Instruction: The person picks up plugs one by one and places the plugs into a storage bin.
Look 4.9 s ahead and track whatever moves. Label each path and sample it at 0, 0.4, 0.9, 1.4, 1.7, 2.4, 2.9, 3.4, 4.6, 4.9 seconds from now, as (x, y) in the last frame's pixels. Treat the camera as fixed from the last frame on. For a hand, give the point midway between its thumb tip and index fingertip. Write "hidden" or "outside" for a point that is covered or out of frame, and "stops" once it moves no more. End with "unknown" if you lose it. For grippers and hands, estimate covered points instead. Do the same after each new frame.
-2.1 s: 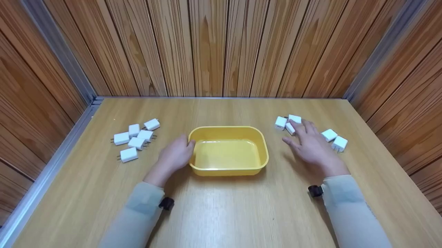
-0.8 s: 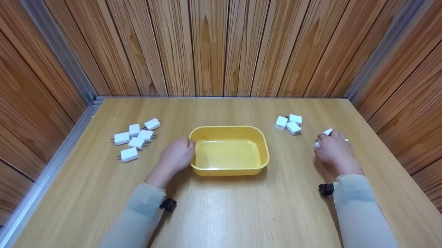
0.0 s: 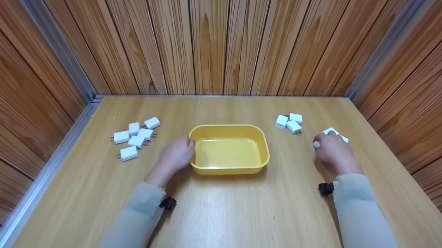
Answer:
white plug adapter: (317, 144) (316, 144) (310, 139) (297, 136) (289, 134) (259, 130) (234, 133) (221, 137) (205, 144) (205, 144)
right hand: (317, 145) (316, 146) (309, 140) (294, 135) (287, 133) (257, 130) (233, 132) (221, 136) (211, 145) (209, 145)

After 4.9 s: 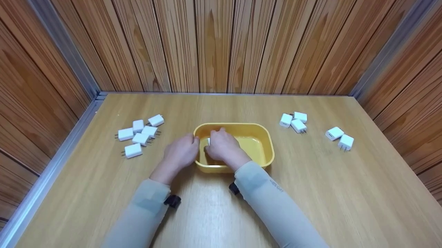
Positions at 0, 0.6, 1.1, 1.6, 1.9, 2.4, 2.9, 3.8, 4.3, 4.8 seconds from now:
right hand: (213, 143) (218, 147) (214, 144) (211, 143) (211, 143) (215, 137) (229, 130) (293, 116) (327, 119) (342, 134)

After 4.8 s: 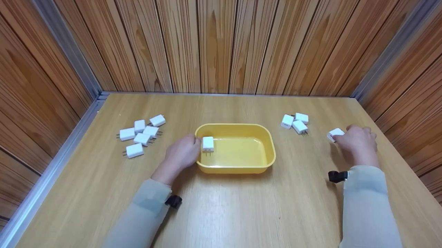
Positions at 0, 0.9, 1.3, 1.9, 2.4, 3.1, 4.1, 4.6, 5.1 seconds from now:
white plug adapter: hidden (346, 138) (348, 136) (344, 129) (327, 121) (307, 117) (280, 122) (262, 126) (248, 130)
right hand: (344, 135) (346, 144) (346, 143) (342, 134) (328, 121) (306, 117) (280, 121) (260, 126) (246, 129)

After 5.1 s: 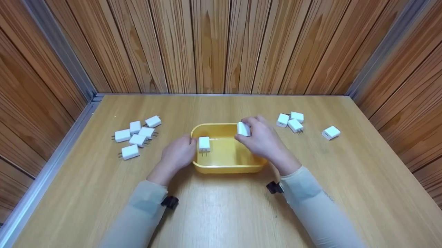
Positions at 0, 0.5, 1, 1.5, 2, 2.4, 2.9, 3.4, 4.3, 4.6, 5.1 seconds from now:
white plug adapter: (243, 130) (231, 131) (222, 137) (218, 141) (218, 142) (219, 143) (216, 142) stops
right hand: (242, 129) (230, 131) (222, 138) (219, 143) (220, 145) (225, 147) (220, 145) (218, 145) (229, 126) (243, 117) (271, 109)

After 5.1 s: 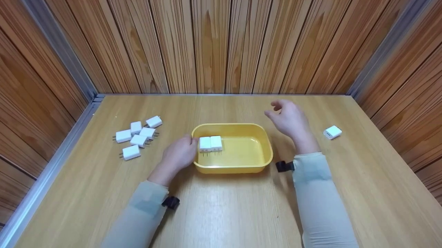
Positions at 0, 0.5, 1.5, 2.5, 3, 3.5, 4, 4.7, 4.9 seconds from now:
white plug adapter: (333, 132) (333, 132) hidden hidden hidden hidden (320, 125) (299, 115) (292, 114)
right hand: (272, 109) (292, 113) (320, 123) (324, 134) (327, 133) (328, 132) (322, 126) (299, 115) (294, 113)

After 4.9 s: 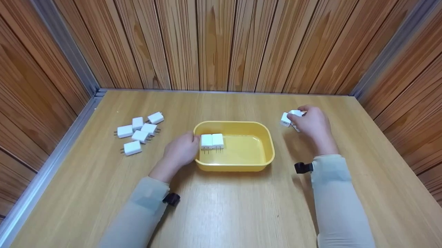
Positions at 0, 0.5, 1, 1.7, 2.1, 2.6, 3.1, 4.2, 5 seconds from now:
white plug adapter: (296, 114) (279, 113) (268, 115) (244, 128) (235, 135) (232, 139) (231, 139) (229, 138) (227, 140)
right hand: (296, 113) (281, 112) (269, 114) (244, 127) (237, 136) (234, 139) (234, 141) stops

